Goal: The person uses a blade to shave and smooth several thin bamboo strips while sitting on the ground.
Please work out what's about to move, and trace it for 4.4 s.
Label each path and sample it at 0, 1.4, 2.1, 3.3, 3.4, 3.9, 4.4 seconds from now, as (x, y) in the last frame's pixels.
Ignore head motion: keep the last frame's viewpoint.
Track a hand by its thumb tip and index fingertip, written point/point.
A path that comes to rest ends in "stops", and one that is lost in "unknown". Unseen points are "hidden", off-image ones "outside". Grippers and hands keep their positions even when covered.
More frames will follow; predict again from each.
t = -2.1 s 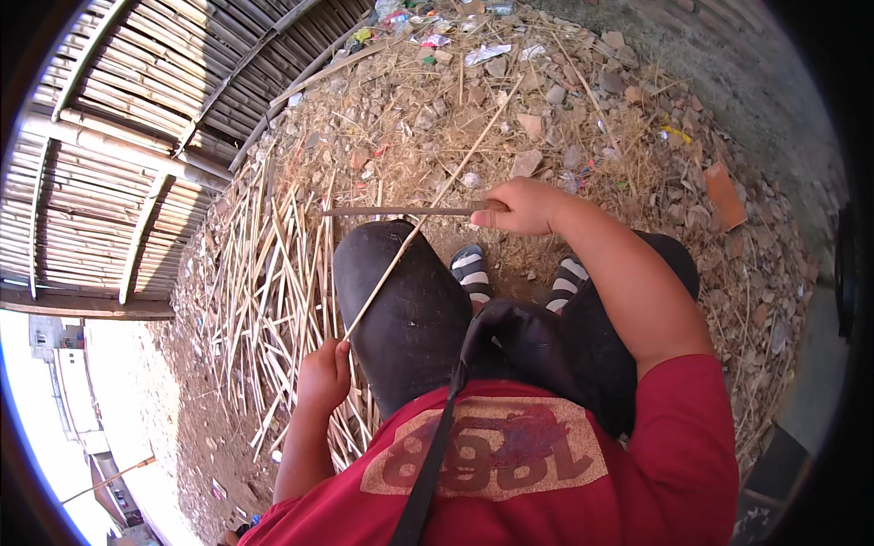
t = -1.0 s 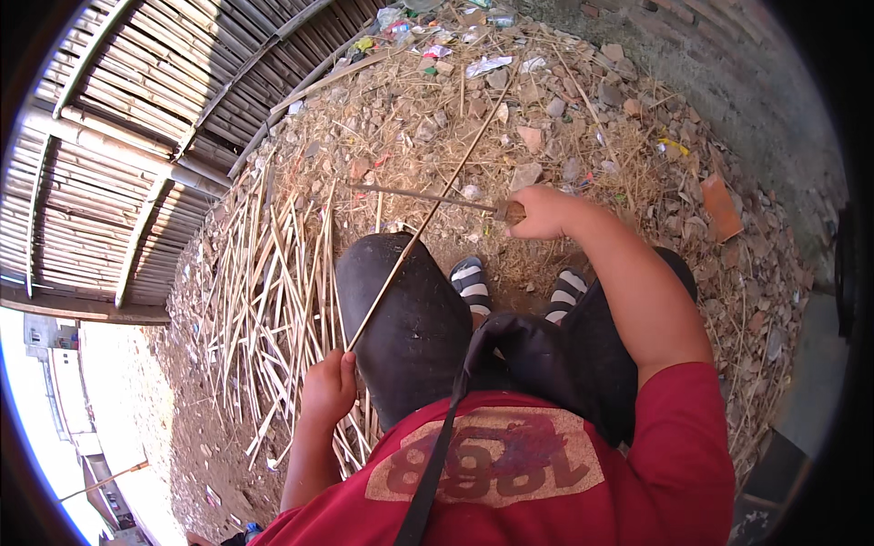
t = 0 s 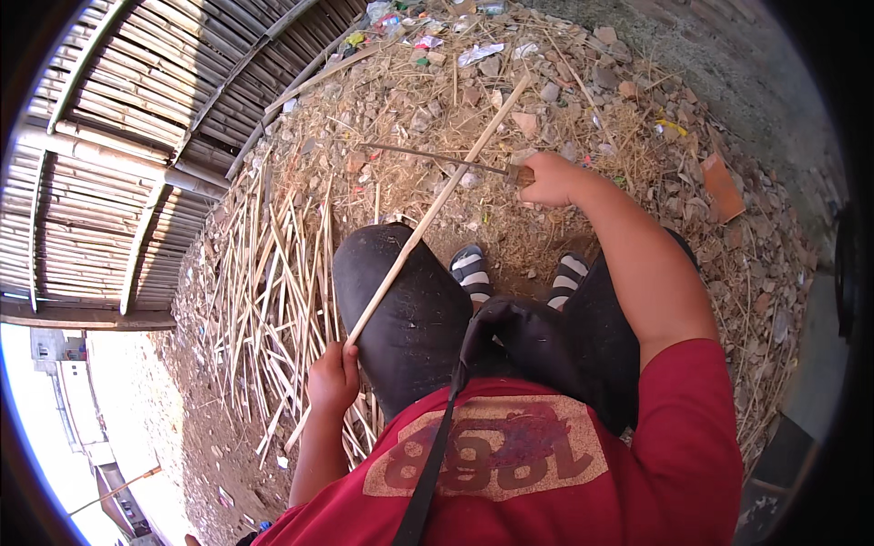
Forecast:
machete with wooden handle: (445, 158) (413, 219) (462, 132) (469, 122) (448, 137) (443, 155) (438, 157)
right hand: (524, 199)/(524, 191) (497, 229)/(500, 212) (524, 185)/(523, 178) (530, 180)/(534, 174) (518, 187)/(523, 181) (516, 197)/(521, 186) (514, 202)/(518, 186)

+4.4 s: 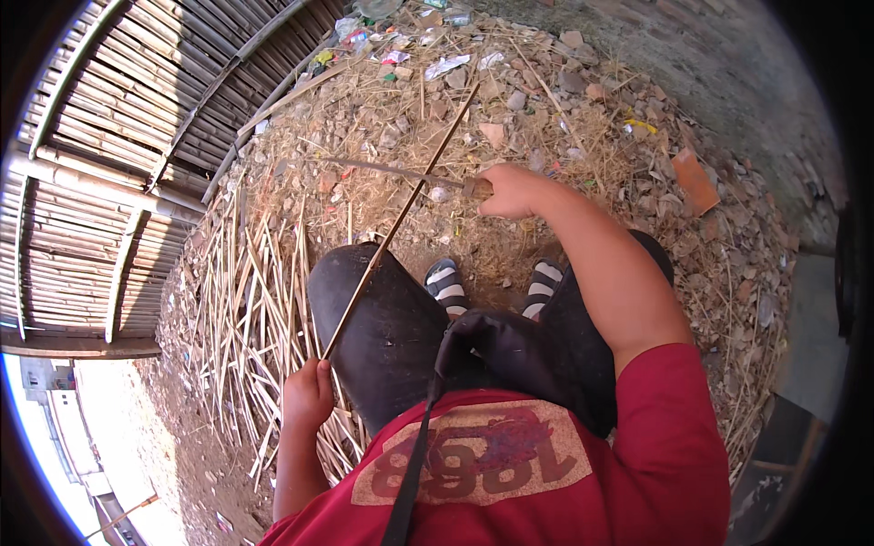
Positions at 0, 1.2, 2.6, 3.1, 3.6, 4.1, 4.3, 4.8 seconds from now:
machete with wooden handle: (407, 173) (406, 178) (414, 175) (415, 158) (412, 163) (412, 178) (444, 127) (423, 164)
right hand: (484, 214)/(488, 198) (485, 210)/(482, 202) (491, 213)/(494, 203) (493, 200)/(490, 187) (489, 203)/(491, 195) (487, 211)/(490, 197) (494, 186)/(505, 178) (492, 202)/(497, 186)

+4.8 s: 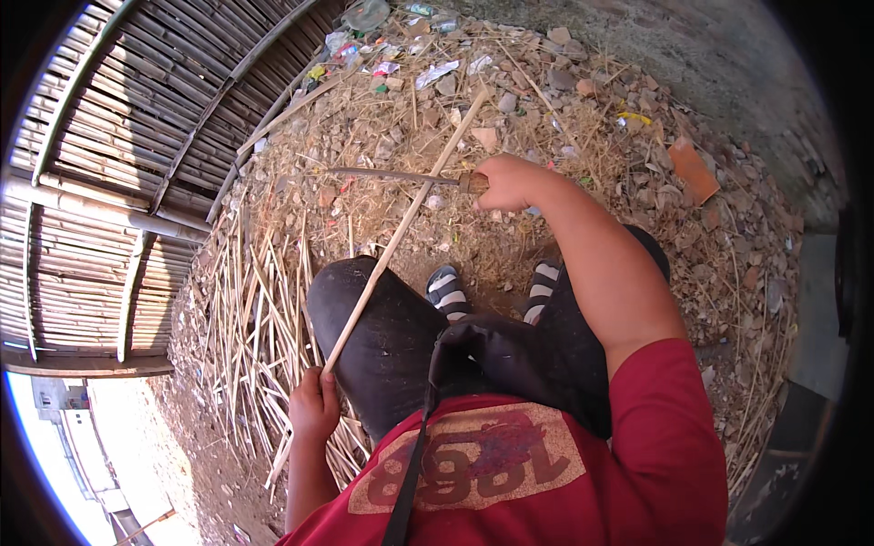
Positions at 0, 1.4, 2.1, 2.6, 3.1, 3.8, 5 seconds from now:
machete with wooden handle: (410, 176) (389, 233) (377, 200) (385, 224) (399, 221) (403, 181) (418, 159)
right hand: (480, 208)/(485, 192) (475, 231)/(471, 218) (461, 231)/(462, 217) (469, 238)/(467, 225) (485, 235)/(488, 227) (476, 223)/(481, 213) (479, 207)/(484, 199)

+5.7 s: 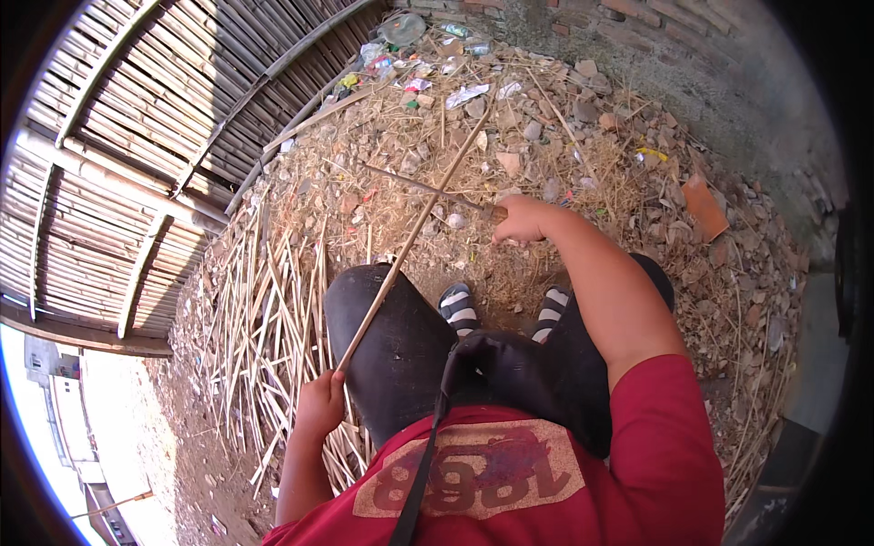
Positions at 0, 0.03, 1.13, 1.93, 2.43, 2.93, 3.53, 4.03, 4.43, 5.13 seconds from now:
machete with wooden handle: (436, 191) (433, 184) (444, 191) (452, 187) (424, 207) (464, 157) (584, 134) (598, 174) (597, 180) (586, 179)
thin bamboo strip: (395, 269) (395, 267) (399, 265) (404, 273) (404, 272) (372, 280) hidden hidden hidden hidden
left hand: (340, 372)/(337, 385) (340, 371)/(337, 384) (341, 368)/(337, 383) (336, 364)/(330, 380) (339, 366)/(335, 381) (318, 374)/(316, 390) (311, 379)/(308, 384) (367, 380)/(352, 379) (378, 376)/(367, 374) (353, 372)/(336, 369)
right hand: (497, 247)/(498, 234) (496, 244)/(498, 231) (503, 238)/(505, 229) (499, 233)/(507, 224) (503, 240)/(507, 226) (525, 205)/(533, 194) (613, 179)/(618, 173) (635, 221)/(643, 217) (633, 224)/(640, 219) (627, 225)/(634, 218)

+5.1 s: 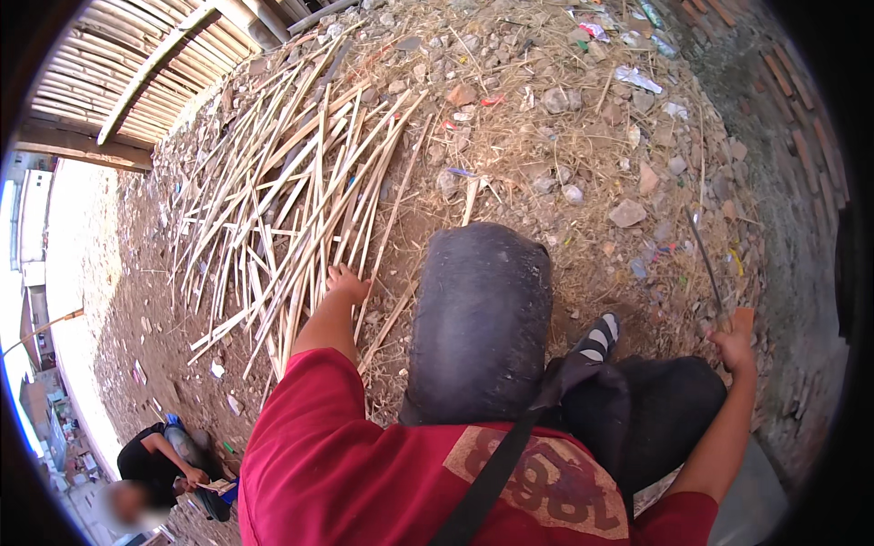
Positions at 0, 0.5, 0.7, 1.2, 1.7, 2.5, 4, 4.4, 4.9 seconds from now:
machete with wooden handle: (710, 270) (706, 266) (706, 267) (711, 268) (624, 217) (671, 200) (621, 219) (619, 203) (627, 207)
thin bamboo strip: hidden hidden hidden (361, 145) (625, 196) (656, 256) (643, 255) (640, 250) (645, 261)
thin bamboo strip: (391, 225) (393, 214) (393, 211) (411, 219) hidden hidden hidden hidden hidden
left hand: (366, 280)/(346, 266) (364, 284)/(355, 276) (364, 282)/(355, 275) (354, 255)/(346, 251) (542, 295)/(524, 301) (606, 319)/(598, 308) (607, 310)/(601, 298) (607, 308)/(601, 296) (608, 314)/(604, 303)
right hand: (711, 334)/(717, 331) (711, 328)/(719, 323) (711, 331)/(720, 325) (709, 309)/(715, 307) (675, 290)/(680, 271) (683, 287)/(682, 276) (667, 284)/(667, 272) stops

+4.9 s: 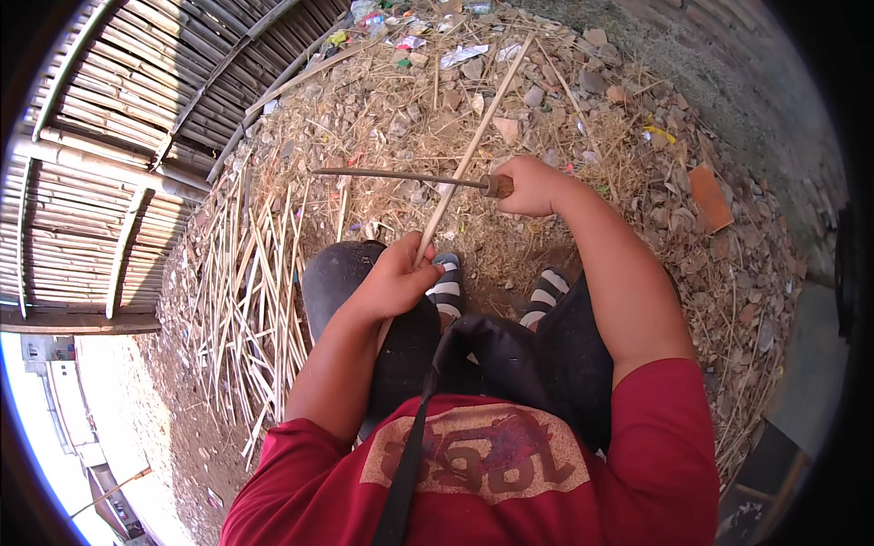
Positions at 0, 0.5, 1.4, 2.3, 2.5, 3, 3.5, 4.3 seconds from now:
machete with wooden handle: (414, 176) (402, 189) (416, 177) (413, 175) (415, 173) (392, 201) (416, 142) (418, 169)
right hand: (501, 202)/(502, 194) (499, 197)/(502, 187) (500, 206)/(500, 197) (501, 199)/(503, 193) (504, 198)/(506, 190) (498, 201)/(502, 193) (510, 193)/(509, 186) (520, 187)/(518, 176)

